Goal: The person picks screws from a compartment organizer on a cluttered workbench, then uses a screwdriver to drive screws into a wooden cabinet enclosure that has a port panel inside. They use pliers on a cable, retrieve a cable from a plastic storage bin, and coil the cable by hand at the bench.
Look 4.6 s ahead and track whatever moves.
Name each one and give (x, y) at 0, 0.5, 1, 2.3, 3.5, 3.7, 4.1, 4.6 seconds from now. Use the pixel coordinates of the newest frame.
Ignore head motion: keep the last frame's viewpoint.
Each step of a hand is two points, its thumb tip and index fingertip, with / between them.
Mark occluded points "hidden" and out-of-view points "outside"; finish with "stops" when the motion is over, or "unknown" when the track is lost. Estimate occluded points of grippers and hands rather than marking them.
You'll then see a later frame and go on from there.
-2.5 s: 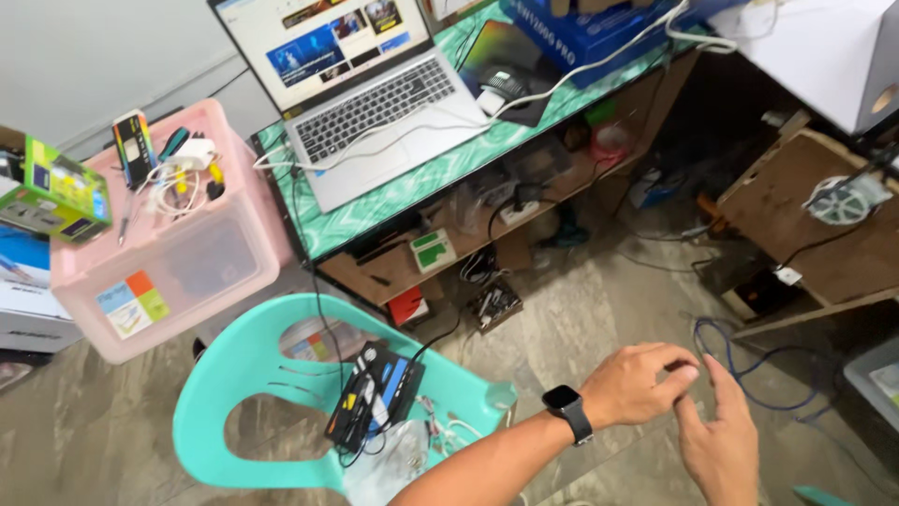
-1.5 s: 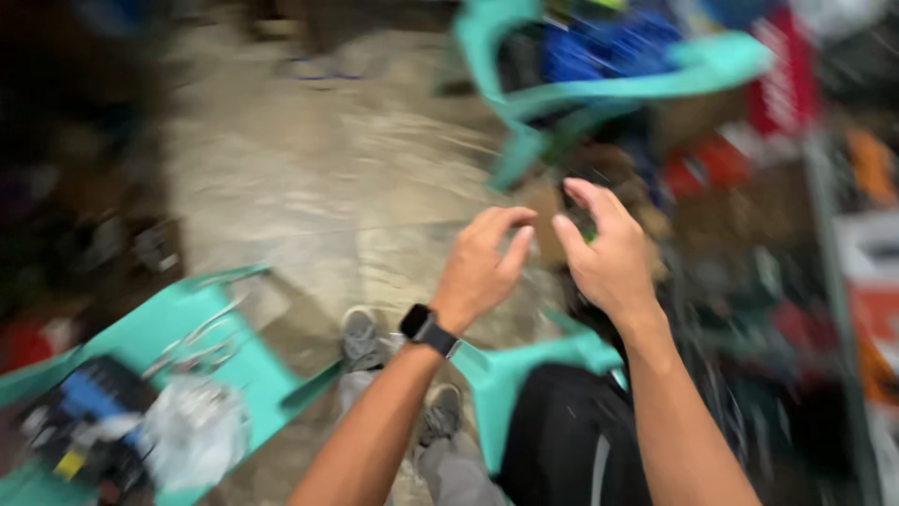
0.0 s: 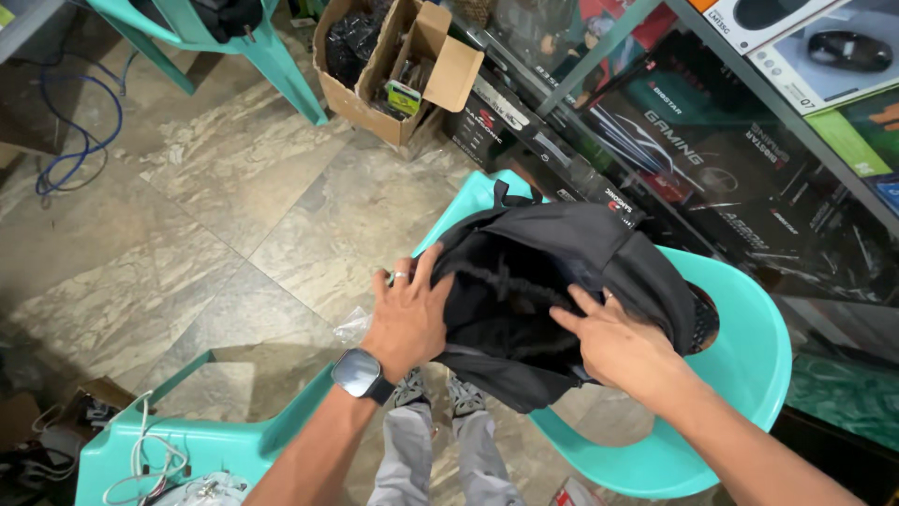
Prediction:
black backpack: (569, 295) (575, 293) (546, 299) (530, 318) (499, 409) (478, 365) (542, 462) (368, 464)
black drawstring bag with round logo: (506, 298) (522, 285) (512, 304) (487, 321) (619, 211) (618, 167) (589, 119) (301, 238)
left hand: (435, 320)/(455, 279) (447, 313)/(465, 246) (465, 339)/(485, 307) (450, 376)/(481, 367) (512, 311)/(442, 269) (514, 307)/(444, 262) (532, 304)/(491, 249) (369, 365)/(357, 344)
right hand: (602, 353)/(557, 312) (569, 304)/(577, 289) (567, 321)/(557, 283) (557, 358)/(536, 309) (712, 176)/(716, 147) (677, 149)/(680, 119) (715, 158)/(720, 115) (196, 297)/(180, 246)

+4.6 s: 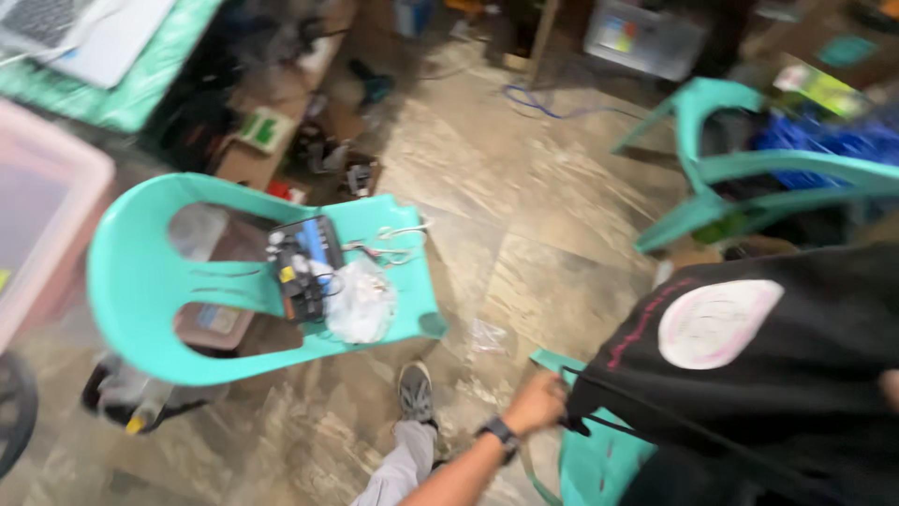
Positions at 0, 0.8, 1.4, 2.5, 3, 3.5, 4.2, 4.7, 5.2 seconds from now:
black drawstring bag with round logo: (744, 351) (440, 306) (443, 322) (454, 316) (461, 322) (473, 336) (454, 330) (454, 316) (450, 308)
left hand: (568, 400)/(571, 381) (338, 266)/(333, 243) (302, 334)/(298, 269) (287, 296)/(278, 248) (298, 303)/(296, 256) (314, 333)/(319, 284) (310, 318)/(301, 267) (311, 302)/(302, 256) (309, 319)/(294, 267)
right hand: (822, 360)/(837, 338) (373, 292)/(376, 279) (393, 285)/(393, 253) (384, 294)/(382, 285) (395, 301)/(392, 289) (413, 316)/(407, 301) (347, 331)/(343, 310) (352, 333)/(346, 319) (343, 333)/(339, 317)

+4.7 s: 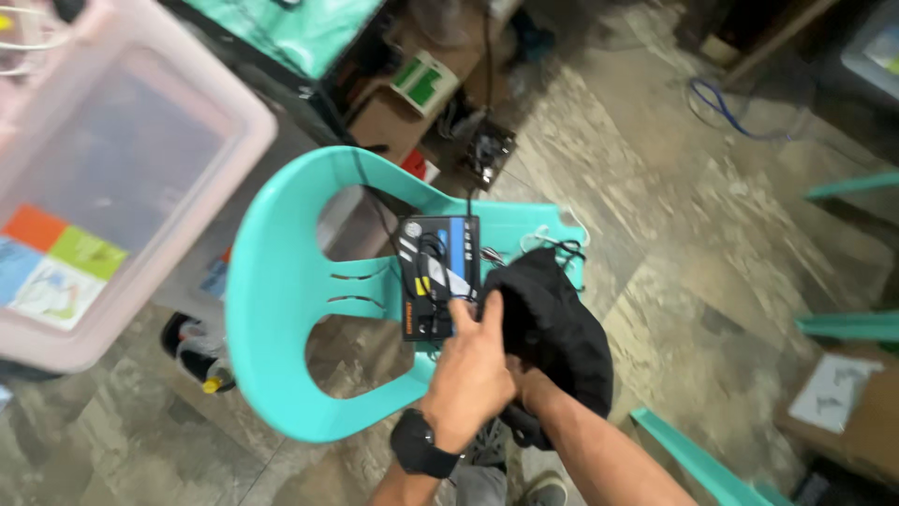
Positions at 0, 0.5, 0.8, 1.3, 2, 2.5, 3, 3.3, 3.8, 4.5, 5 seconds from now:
black drawstring bag with round logo: (551, 335) (548, 324) (565, 325) (558, 308) (506, 340) (470, 287) (470, 287) hidden hidden hidden hidden
black and grey wire stripper pliers: hidden hidden hidden hidden (614, 278) (765, 246) outside outside outside outside outside
left hand: (490, 364)/(488, 294) (479, 382)/(472, 304) (478, 396)/(480, 319) (489, 367)/(481, 310) (588, 340)/(545, 279) (867, 261)/(768, 162) outside outside outside outside outside
right hand: (478, 364)/(469, 340) (468, 361)/(462, 336) (530, 342)/(524, 327) (582, 322)/(562, 308) (697, 311)/(681, 292) (836, 286)/(801, 260) (850, 256)/(875, 210) (892, 140)/(895, 114) outside outside outside

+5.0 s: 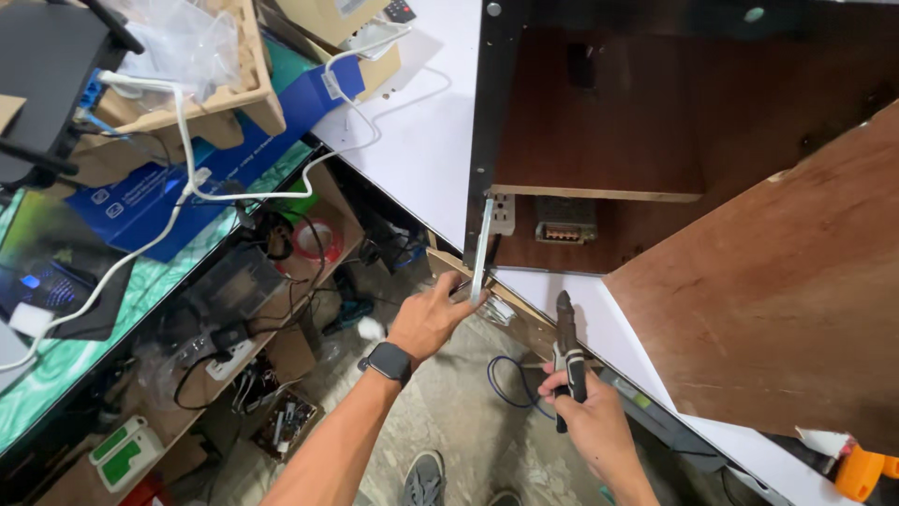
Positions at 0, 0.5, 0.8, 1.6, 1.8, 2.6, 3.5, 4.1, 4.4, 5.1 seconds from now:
black and grey wire stripper pliers: (569, 358) (579, 356) (591, 353) (562, 337) (560, 336) (562, 353) (535, 341) (548, 376) (553, 348) (555, 308)
black power cable: (466, 284) (519, 248) (550, 226) (533, 271) (534, 271) (534, 283) (521, 284) (533, 290) (539, 277) (536, 283)
left hand: (452, 307)/(490, 290) (553, 254)/(550, 256) (556, 234)/(550, 235) (522, 278)/(527, 279) (524, 278)/(526, 278) (533, 286)/(540, 281) (520, 281)/(520, 281) (509, 259)/(515, 264) (532, 278)/(535, 270) (529, 283)/(532, 275)
right hand: (555, 398)/(546, 388) (567, 397)/(557, 387) (580, 396)/(571, 386) (572, 387)/(554, 354) (565, 385)/(549, 352) (541, 392)/(542, 379) (527, 386)/(520, 368) (544, 426)/(532, 398) (548, 391)/(538, 365) (548, 350)/(537, 312)

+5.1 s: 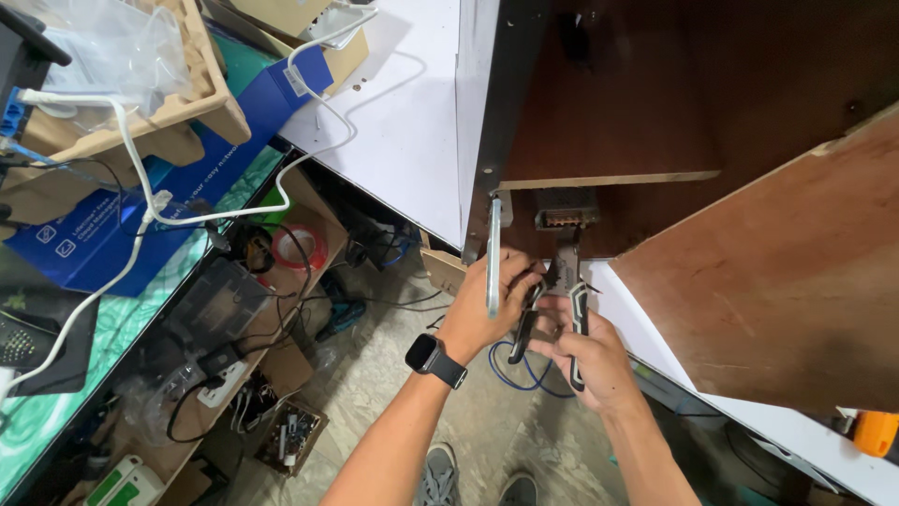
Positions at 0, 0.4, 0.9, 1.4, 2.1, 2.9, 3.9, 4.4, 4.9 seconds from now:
black and grey wire stripper pliers: (559, 298) (558, 297) (559, 292) (562, 288) (584, 324) (558, 307) (551, 304) (553, 300) (543, 311)
left hand: (533, 277)/(535, 268) (538, 275)/(544, 260) (538, 275)/(544, 259) (541, 293)/(532, 282) (530, 273)/(535, 277) (539, 273)/(531, 262) (543, 275)/(533, 266) (543, 299)/(532, 274) (538, 305)/(534, 272)
right hand: (557, 342)/(541, 304) (554, 339)/(539, 301) (550, 337)/(540, 310) (550, 342)/(541, 324) (573, 374)/(561, 340) (552, 347)/(564, 281) (541, 345)/(549, 280) (543, 341)/(536, 289) (532, 350)/(533, 295)

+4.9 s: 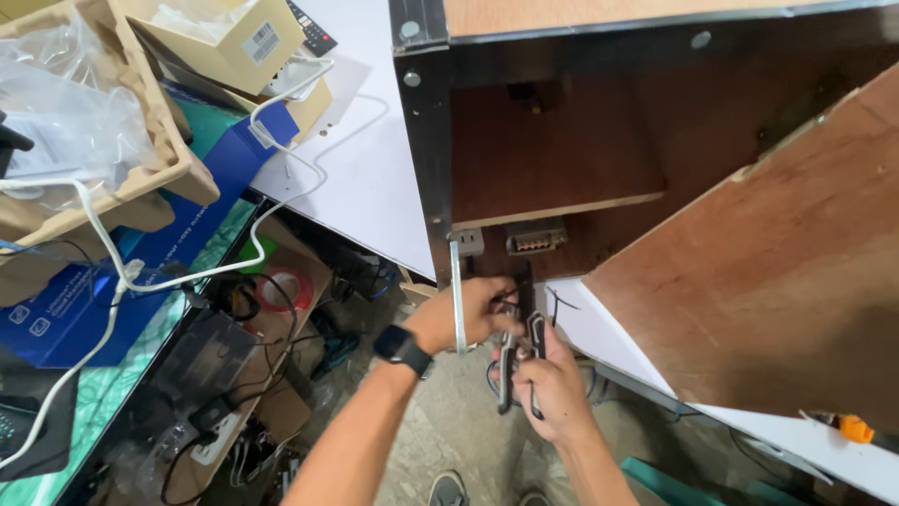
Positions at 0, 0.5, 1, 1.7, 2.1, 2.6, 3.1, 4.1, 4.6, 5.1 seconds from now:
black and grey wire stripper pliers: (524, 335) (549, 351) (642, 439) (758, 393) (758, 401) (747, 427) stops
black power cable: (504, 299) (513, 300) (508, 318) (484, 307) (481, 316) (470, 316) (500, 315) (497, 317) (505, 321) (506, 320)
left hand: (518, 329)/(512, 296) (530, 331)/(512, 287) (522, 328)/(521, 302) (570, 362)/(588, 344) (555, 379)/(563, 371) (464, 344)/(461, 331) (490, 313)/(485, 315) (474, 325)/(482, 320) (498, 320)/(508, 310) (498, 323)/(505, 318)
right hand: (517, 374)/(513, 319) (541, 405)/(547, 337) (661, 484)/(631, 409) (728, 394)/(734, 369) (736, 393)/(730, 370) (576, 395)/(577, 384) (504, 326)/(506, 301) (507, 328)/(514, 328) (523, 344)/(528, 324) (508, 329)/(506, 333)

